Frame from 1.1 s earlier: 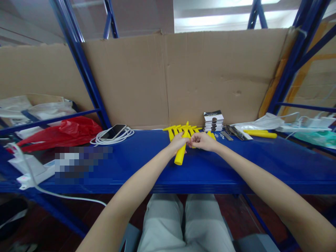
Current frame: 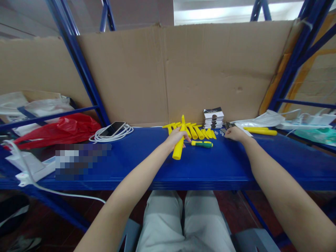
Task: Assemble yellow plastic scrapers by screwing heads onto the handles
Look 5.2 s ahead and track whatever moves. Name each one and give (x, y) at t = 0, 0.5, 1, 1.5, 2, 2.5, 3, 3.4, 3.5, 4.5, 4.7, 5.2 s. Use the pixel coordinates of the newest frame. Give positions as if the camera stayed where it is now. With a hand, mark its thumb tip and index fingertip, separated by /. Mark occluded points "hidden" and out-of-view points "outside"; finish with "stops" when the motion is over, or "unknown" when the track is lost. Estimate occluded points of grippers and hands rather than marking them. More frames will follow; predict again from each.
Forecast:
yellow plastic scraper handle: (180, 140) (202, 136) (211, 135) (176, 131) (174, 136) (175, 139) (176, 139) (176, 139) stops
green and yellow screwdriver: (202, 144) (202, 144) (202, 144) (202, 144) (202, 144) (202, 144) (200, 142) (208, 132) (208, 130) (206, 128) (206, 128) (207, 125)
left hand: (187, 138)/(188, 130) (210, 134)/(212, 131) (218, 129)/(217, 128) (182, 126)/(179, 117) (180, 130)/(176, 118) (181, 134)/(179, 121) (182, 134)/(179, 122) (183, 134)/(179, 122) (184, 134)/(180, 123) (186, 136)/(183, 123) stops
right hand: (225, 136)/(226, 138) (224, 130)/(225, 133) (226, 130)/(225, 133) (226, 134)/(220, 135) (223, 135)/(218, 135) (214, 130)/(210, 132) (195, 147)/(197, 146) (204, 135)/(204, 135) (204, 132)/(204, 132) (202, 131)/(202, 129) (203, 129)/(203, 128) (205, 127)/(203, 124)

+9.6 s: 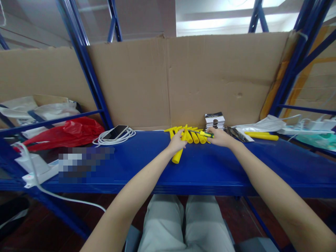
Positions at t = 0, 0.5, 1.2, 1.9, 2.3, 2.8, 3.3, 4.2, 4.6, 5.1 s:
green and yellow screwdriver: (209, 135) (209, 135) (209, 135) (209, 135) (209, 136) (209, 136) (204, 146) (206, 147) stops
left hand: (188, 142)/(185, 129) (187, 142)/(185, 129) (187, 142)/(185, 129) (186, 142)/(185, 129) (187, 142)/(184, 129) (186, 142)/(184, 128) (187, 142)/(186, 128) (191, 144)/(195, 131) (192, 145)/(195, 130) (188, 141)/(187, 127)
right hand: (208, 137)/(207, 133) (208, 138)/(207, 135) (208, 138)/(207, 135) (207, 138)/(206, 134) (207, 139)/(206, 135) (208, 140)/(207, 135) (201, 150)/(203, 147) (197, 134)/(199, 135) (199, 135)/(201, 136) (224, 137)/(225, 139)

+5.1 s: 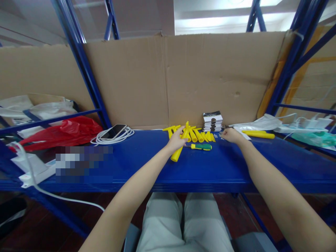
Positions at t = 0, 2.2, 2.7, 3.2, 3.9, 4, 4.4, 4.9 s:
yellow plastic scraper handle: (180, 144) (210, 137) (218, 136) (218, 136) (199, 136) (197, 136) (191, 135) (190, 135)
yellow scraper head plate: hidden hidden hidden hidden (212, 129) (207, 128) (203, 127) (202, 126)
left hand: (186, 140)/(185, 126) (217, 131)/(219, 127) (223, 131)/(225, 129) (223, 131)/(225, 129) (200, 137)/(212, 130) (196, 137)/(207, 129) (191, 136)/(202, 130) (189, 136)/(201, 130)
right hand: (222, 135)/(223, 138) (227, 131)/(226, 133) (232, 127)/(229, 128) (231, 127)/(229, 127) (211, 127)/(207, 126) (209, 126)/(205, 126) (205, 131)/(203, 130) (203, 133)/(202, 130)

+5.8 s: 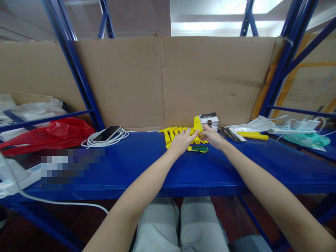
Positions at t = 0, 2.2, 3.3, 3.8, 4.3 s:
yellow plastic scraper handle: (186, 136) (181, 138) (181, 139) (179, 137) (166, 137)
yellow scraper head plate: (198, 125) (190, 132) (192, 133) (195, 130) (197, 131)
left hand: (188, 137)/(198, 131) (189, 136)/(188, 140) (191, 136)/(189, 141) (188, 136)/(187, 140) (168, 130)/(170, 127)
right hand: (200, 135)/(200, 130) (223, 135)/(222, 136) (192, 138)/(197, 140) (196, 133)/(200, 135) (201, 132)/(202, 131)

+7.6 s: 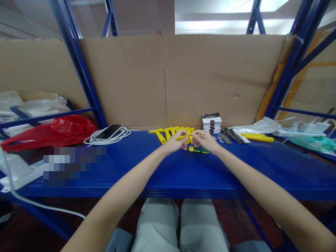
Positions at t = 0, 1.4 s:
green and yellow screwdriver: (198, 149) (210, 132)
right hand: (191, 134)/(191, 137) (205, 135)/(206, 133)

